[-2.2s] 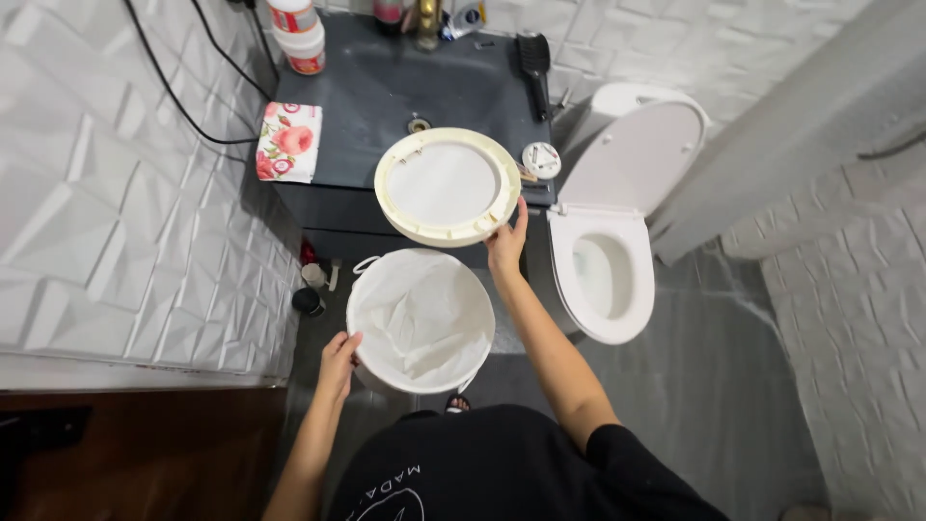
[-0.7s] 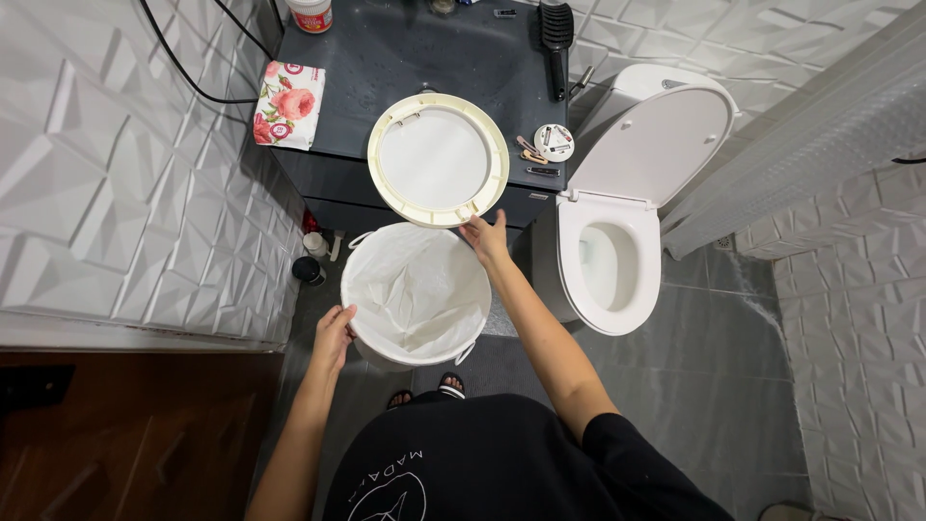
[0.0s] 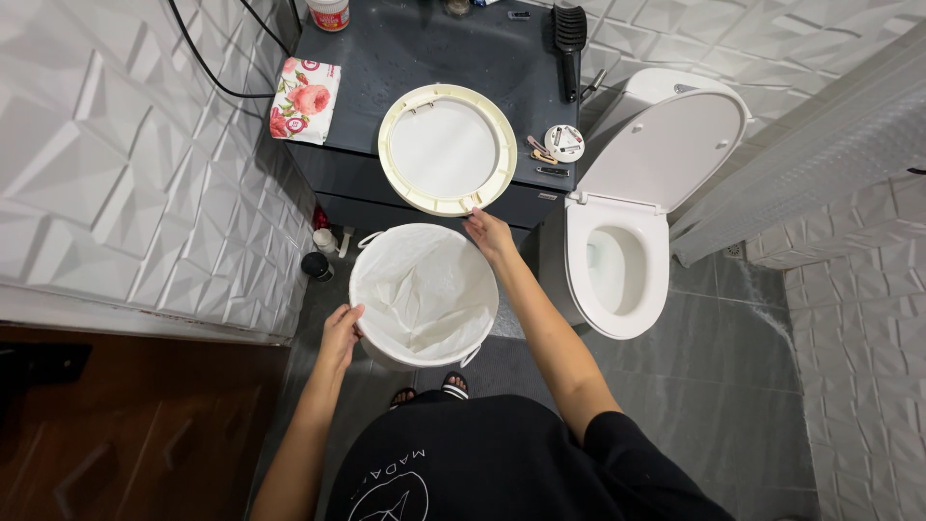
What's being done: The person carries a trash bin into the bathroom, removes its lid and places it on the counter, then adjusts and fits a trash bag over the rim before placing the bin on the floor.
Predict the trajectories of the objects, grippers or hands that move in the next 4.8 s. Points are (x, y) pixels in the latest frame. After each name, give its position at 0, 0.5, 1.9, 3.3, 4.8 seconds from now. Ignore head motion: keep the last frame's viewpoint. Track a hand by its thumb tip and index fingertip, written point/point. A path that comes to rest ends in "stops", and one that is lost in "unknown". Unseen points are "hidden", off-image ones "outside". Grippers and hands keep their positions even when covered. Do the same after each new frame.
white trash bin lined with a white bag: (422, 297) (445, 317) (537, 366) (624, 387) (631, 399)
left hand: (361, 305)/(359, 314) (393, 321)/(390, 322) (541, 303)/(546, 284) (613, 320)/(596, 310) (615, 328)/(600, 322)
right hand: (473, 203)/(468, 208) (442, 281)/(428, 255) (601, 331)/(606, 321) (586, 346)/(603, 308) (589, 343)/(600, 328)

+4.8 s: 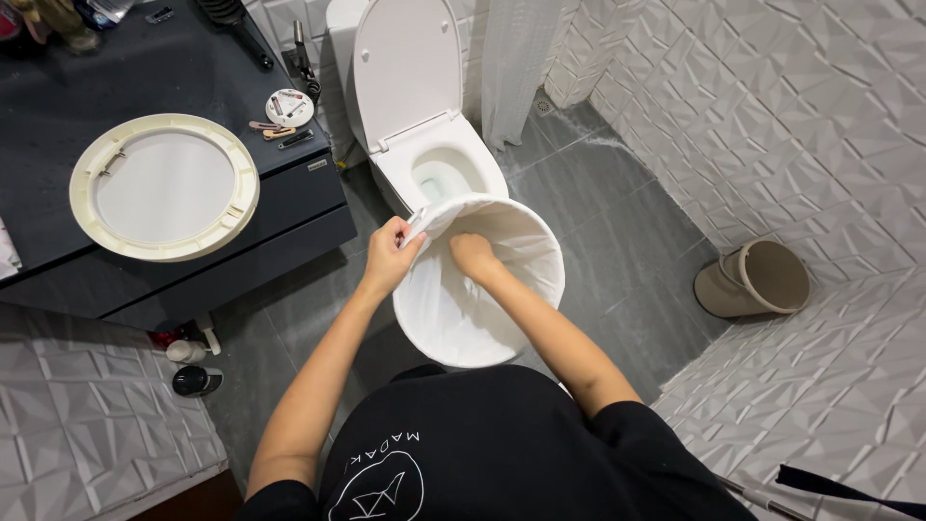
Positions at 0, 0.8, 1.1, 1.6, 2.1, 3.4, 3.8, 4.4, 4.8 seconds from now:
white trash bin lined with a white bag: (476, 281) (480, 263) (478, 259) (479, 254) (490, 259) (483, 267) (473, 278) (473, 288) (476, 279)
left hand: (423, 236)/(409, 239) (423, 226)/(408, 232) (413, 223)/(400, 232) (415, 220)/(403, 231) (426, 225)/(414, 235) (428, 263)/(410, 262) (452, 236)/(454, 232) (441, 228)/(439, 231) (446, 217)/(445, 220)
right hand: (449, 260)/(449, 242) (447, 280)/(435, 241) (445, 287)/(437, 256) (463, 293)/(462, 272) (460, 273)/(448, 227) (512, 232)/(512, 219) (491, 244)/(491, 234) (478, 239)/(481, 229) (477, 229)/(480, 217)

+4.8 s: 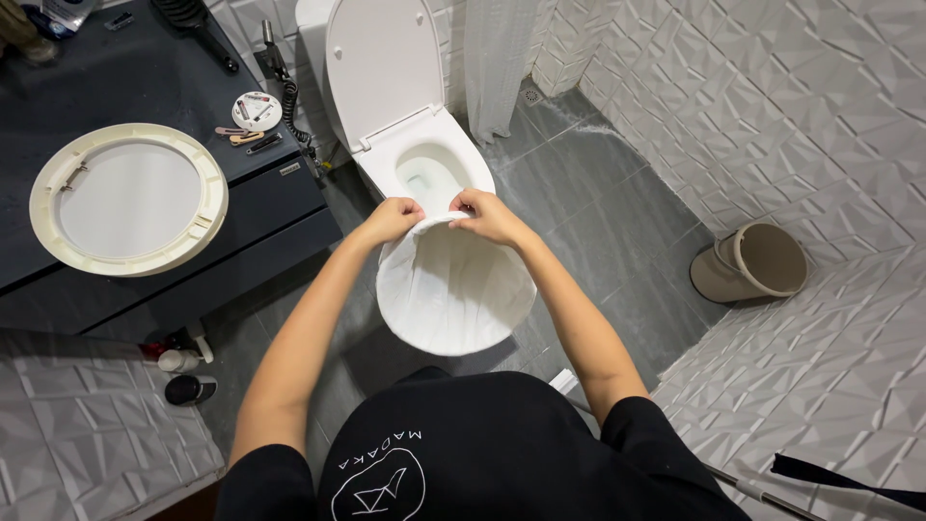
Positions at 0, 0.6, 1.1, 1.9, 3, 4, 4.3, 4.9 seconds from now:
white trash bin lined with a white bag: (456, 279) (447, 277) (442, 261) (436, 258) (446, 268) (447, 280) (443, 268) (437, 278)
left hand: (423, 216)/(423, 219) (435, 224)/(432, 212) (412, 224)/(407, 213) (389, 217)/(383, 215) (378, 241)/(368, 209) (428, 241)/(420, 231) (422, 240)/(413, 232) (410, 243)/(401, 237)
right hand: (453, 228)/(456, 215) (459, 223)/(456, 206) (480, 229)/(486, 222) (495, 214)/(491, 198) (495, 223)/(485, 209) (493, 237)/(485, 229) (493, 232)/(492, 219) (487, 251)/(481, 246)

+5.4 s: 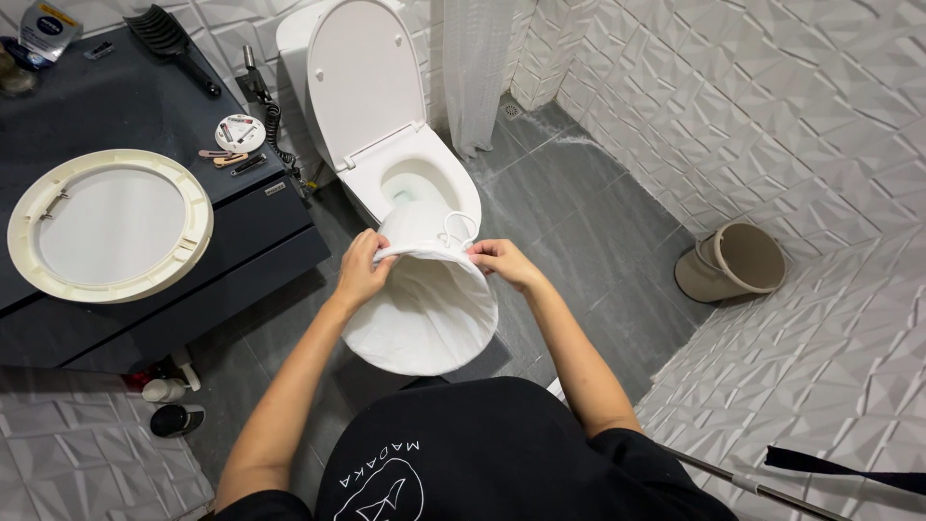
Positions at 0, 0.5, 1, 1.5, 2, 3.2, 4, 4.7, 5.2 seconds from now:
white trash bin lined with a white bag: (421, 289) (419, 286) (417, 286) (416, 277) (417, 275) (398, 256) (377, 220) (395, 238) (399, 253)
left hand: (393, 256)/(384, 251) (384, 251)/(373, 246) (382, 245)/(373, 241) (385, 242)/(373, 236) (383, 242)/(372, 237) (367, 224)/(356, 217) (340, 191)/(330, 181) (363, 206)/(352, 197) (366, 217)/(354, 207)
right hand: (470, 258)/(466, 258) (475, 251)/(472, 247) (477, 245)/(470, 248) (476, 249)/(469, 255) (476, 244)/(475, 244) (460, 229)/(454, 234) (438, 222)/(435, 223) (459, 235)/(456, 230) (463, 244)/(462, 239)

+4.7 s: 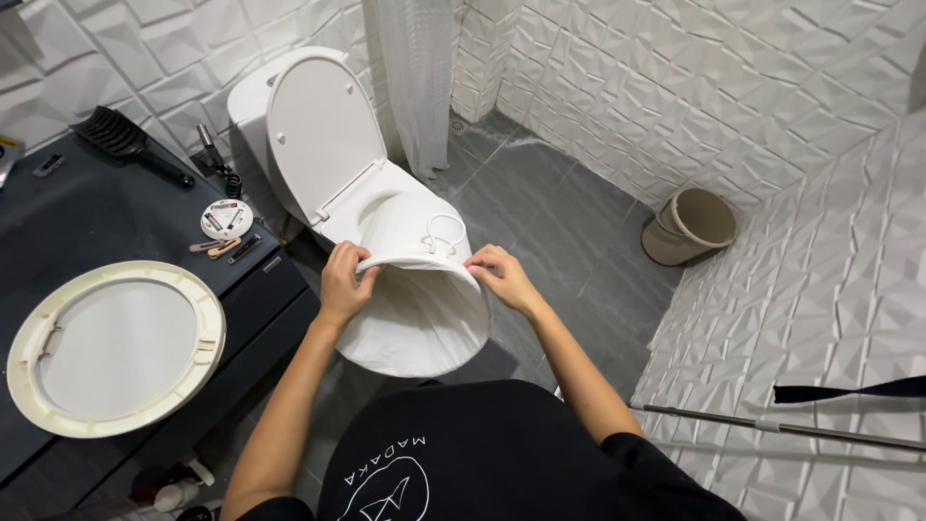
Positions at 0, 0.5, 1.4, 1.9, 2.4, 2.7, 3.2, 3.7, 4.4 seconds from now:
white trash bin lined with a white bag: (414, 288) (421, 302) (416, 289) (416, 290) (415, 281) (414, 276) (417, 277) (415, 261) (415, 265)
left hand: (377, 266)/(366, 260) (384, 276)/(373, 270) (368, 270)/(357, 265) (364, 264)/(355, 259) (372, 260)/(362, 256) (368, 262)/(359, 257) (366, 258)/(357, 254) stops

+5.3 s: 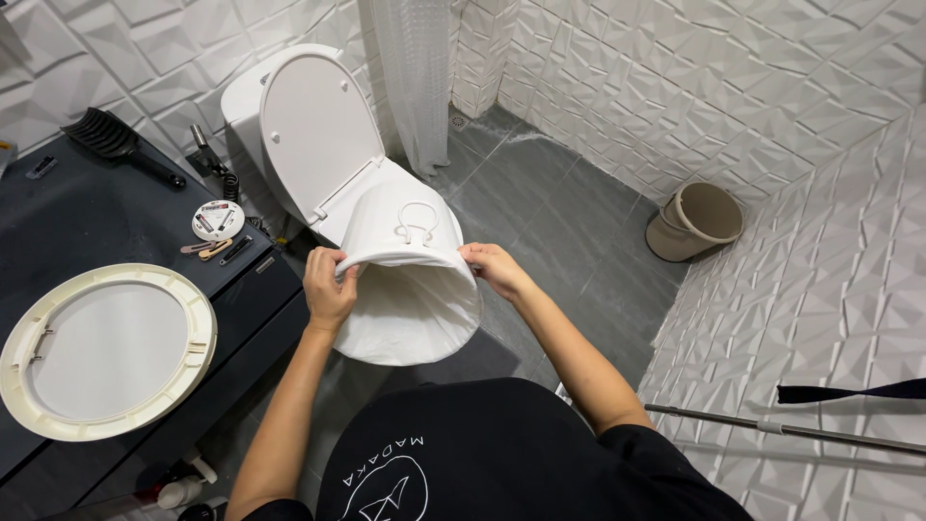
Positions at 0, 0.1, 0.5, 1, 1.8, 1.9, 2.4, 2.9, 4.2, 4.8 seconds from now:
white trash bin lined with a white bag: (405, 276) (406, 272) (407, 262) (411, 280) (444, 303) (443, 303) (439, 292) (430, 287) (432, 278) (437, 266)
left hand: (356, 264)/(343, 262) (357, 263)/(344, 261) (350, 256)/(337, 258) (356, 260)/(345, 262) (439, 266)/(438, 254) (438, 263)/(438, 251) (414, 258)/(410, 246) (393, 252)/(385, 240) (378, 266)/(372, 256) (392, 272)/(375, 234)
right hand: (462, 254)/(453, 258) (460, 252)/(455, 257) (472, 255)/(472, 236) (459, 269)/(464, 261) (454, 272)/(457, 260) (457, 268)/(460, 256) (474, 274)/(478, 265) (470, 264)/(474, 248) (476, 261)/(478, 259) (465, 250)/(466, 244)

